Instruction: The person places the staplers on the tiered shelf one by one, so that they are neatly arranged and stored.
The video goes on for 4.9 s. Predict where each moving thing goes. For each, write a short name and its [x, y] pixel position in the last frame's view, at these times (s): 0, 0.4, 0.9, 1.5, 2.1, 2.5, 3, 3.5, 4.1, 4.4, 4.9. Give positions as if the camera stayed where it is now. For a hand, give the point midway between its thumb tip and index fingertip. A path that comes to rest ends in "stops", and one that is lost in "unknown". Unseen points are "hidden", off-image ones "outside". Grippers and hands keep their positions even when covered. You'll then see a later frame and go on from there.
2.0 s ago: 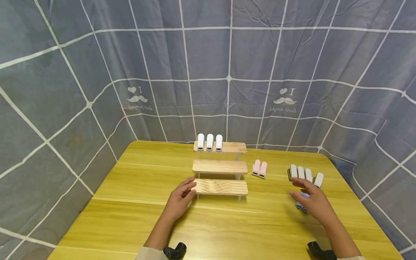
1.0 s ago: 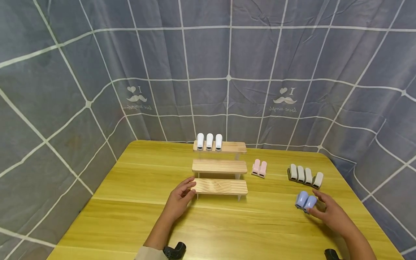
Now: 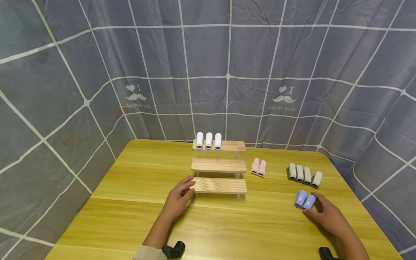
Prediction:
blue stapler: [309, 202] [309, 202] [309, 202] [311, 197] [307, 190] [297, 184] [282, 178] [268, 173] [250, 160] [246, 153] [237, 144]
right hand: [306, 202] [306, 202] [307, 202] [309, 197] [305, 189] [296, 184] [280, 177] [266, 173] [249, 159] [244, 153] [235, 144]

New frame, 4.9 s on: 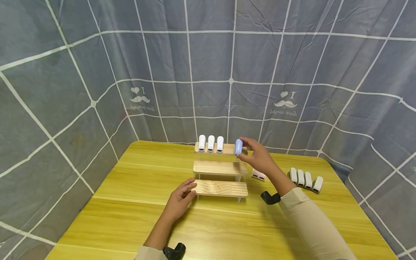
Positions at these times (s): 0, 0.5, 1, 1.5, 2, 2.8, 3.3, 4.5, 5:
blue stapler: [239, 147] [233, 144] stops
right hand: [236, 147] [230, 144] [228, 144] [228, 144] [236, 145] [270, 174] [287, 191] [298, 199] [297, 200]

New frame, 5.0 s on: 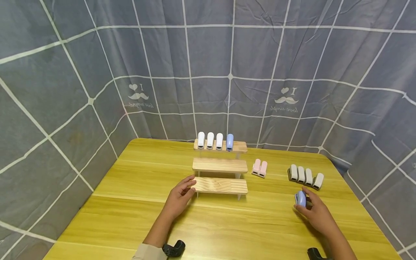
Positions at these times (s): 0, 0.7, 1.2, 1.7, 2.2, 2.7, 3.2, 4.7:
blue stapler: [301, 199] [300, 199] [300, 199] [300, 199] [299, 196] [290, 184] [274, 167] [241, 142]
right hand: [297, 197] [297, 197] [298, 199] [298, 199] [296, 195] [287, 182] [271, 165] [238, 141]

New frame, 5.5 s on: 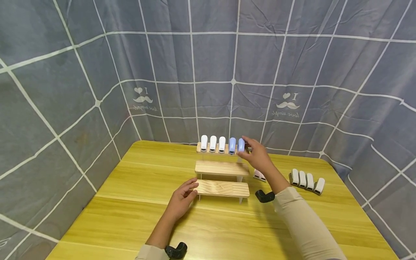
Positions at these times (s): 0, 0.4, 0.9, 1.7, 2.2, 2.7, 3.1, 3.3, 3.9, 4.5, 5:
pink stapler: [263, 178] [263, 178] [263, 178] [265, 171] [265, 171] [266, 171] [266, 170] [266, 169] [258, 168] [233, 169] [215, 166]
right hand: [239, 145] [243, 146] [259, 160] [262, 170] [262, 171] [263, 171] [264, 170] [263, 169] [254, 168] [229, 168] [211, 165]

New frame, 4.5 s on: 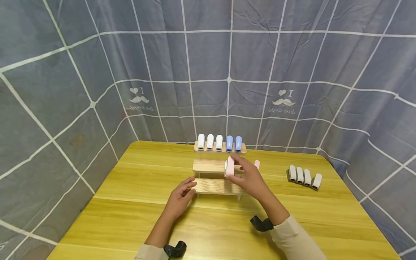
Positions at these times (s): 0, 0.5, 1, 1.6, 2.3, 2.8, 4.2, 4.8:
pink stapler: [229, 167] [212, 165] [204, 163] stops
right hand: [226, 166] [208, 164] [199, 162] [197, 162] [198, 162] [198, 162] [253, 165] [255, 167]

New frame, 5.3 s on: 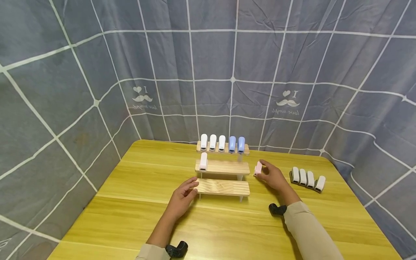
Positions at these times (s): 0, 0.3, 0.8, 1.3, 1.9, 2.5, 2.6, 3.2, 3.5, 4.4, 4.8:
pink stapler: [258, 168] [258, 168] [258, 168] [260, 166] [260, 165] [251, 165] [248, 165] [231, 167] [224, 168] [214, 164] [213, 163]
right hand: [257, 168] [257, 168] [256, 167] [258, 165] [257, 164] [248, 164] [246, 164] [228, 166] [221, 167] [211, 164] [210, 163]

